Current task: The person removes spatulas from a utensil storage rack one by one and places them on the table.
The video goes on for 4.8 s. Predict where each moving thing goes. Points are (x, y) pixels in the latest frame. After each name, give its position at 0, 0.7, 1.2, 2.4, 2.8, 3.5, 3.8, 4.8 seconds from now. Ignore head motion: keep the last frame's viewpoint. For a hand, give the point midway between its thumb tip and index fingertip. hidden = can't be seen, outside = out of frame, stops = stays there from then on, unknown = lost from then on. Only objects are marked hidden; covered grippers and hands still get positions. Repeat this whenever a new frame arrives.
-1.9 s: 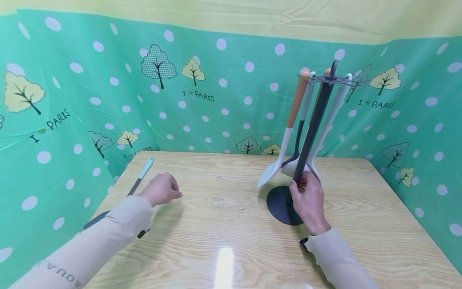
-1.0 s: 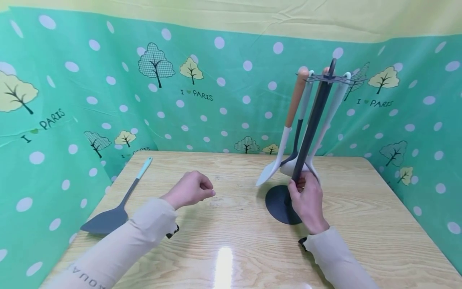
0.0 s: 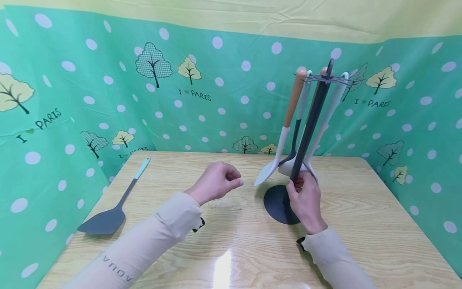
white spatula with wooden handle: (283, 138) (283, 138) (282, 139) (284, 141) (287, 142) (288, 145) (290, 148) (294, 152)
left hand: (239, 183) (263, 174) (275, 165) (281, 151) (285, 158) (286, 162) (288, 166) (292, 171)

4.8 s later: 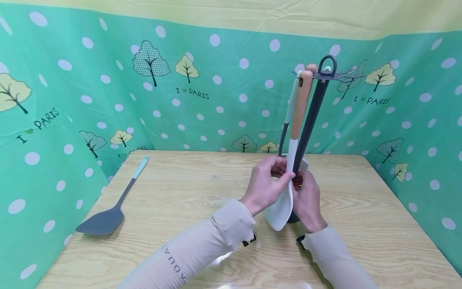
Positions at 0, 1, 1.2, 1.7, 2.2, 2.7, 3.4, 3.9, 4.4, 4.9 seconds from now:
white spatula with wooden handle: (292, 151) (291, 150) (292, 150) (291, 148) (290, 149) (284, 153) (271, 164) (266, 171) (257, 178) (247, 182)
left hand: (291, 170) (290, 170) (290, 169) (290, 167) (290, 166) (285, 168) (273, 178) (268, 184) (258, 190) (246, 193)

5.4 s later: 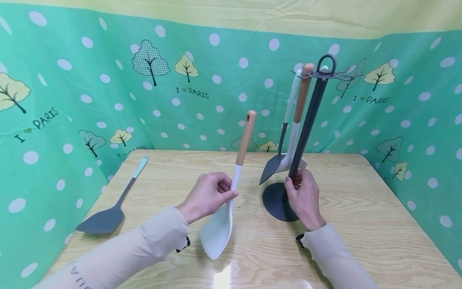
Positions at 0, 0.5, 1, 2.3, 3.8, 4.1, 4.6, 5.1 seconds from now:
white spatula with wooden handle: (234, 185) (223, 186) (213, 187) (181, 186) (148, 183) (149, 183) (152, 185) (154, 185)
left hand: (232, 194) (221, 195) (211, 194) (178, 190) (145, 184) (146, 184) (148, 186) (151, 186)

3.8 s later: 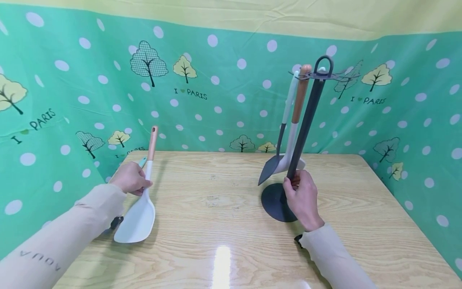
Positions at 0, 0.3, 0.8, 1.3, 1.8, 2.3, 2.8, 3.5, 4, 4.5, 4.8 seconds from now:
white spatula with wooden handle: (147, 184) (147, 184) (151, 186) (153, 186) (156, 189) stops

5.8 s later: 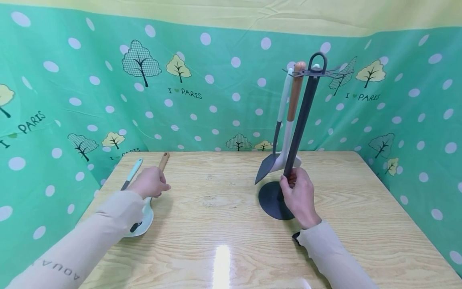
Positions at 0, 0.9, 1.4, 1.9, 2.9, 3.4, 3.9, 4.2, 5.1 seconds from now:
left hand: (163, 189) (182, 196) (190, 197) (198, 198) (215, 194) (228, 196) (240, 191) (245, 190) (262, 166)

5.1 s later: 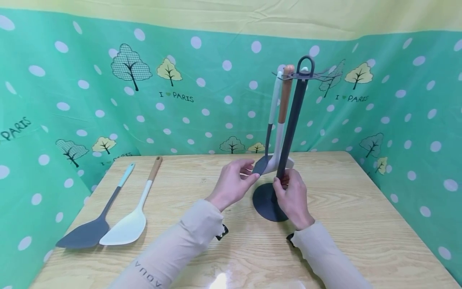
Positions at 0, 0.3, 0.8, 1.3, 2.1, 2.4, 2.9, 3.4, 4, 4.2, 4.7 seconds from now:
dark spatula with mint handle: (269, 132) (269, 132) (269, 132) (269, 131) (268, 132) (269, 133) (269, 132) (267, 132) (259, 136) (257, 139) (248, 146)
left hand: (255, 168) (259, 163) (260, 152) (264, 149) (267, 150) (267, 151) (267, 151) (267, 150) (259, 153) (257, 156) (248, 162)

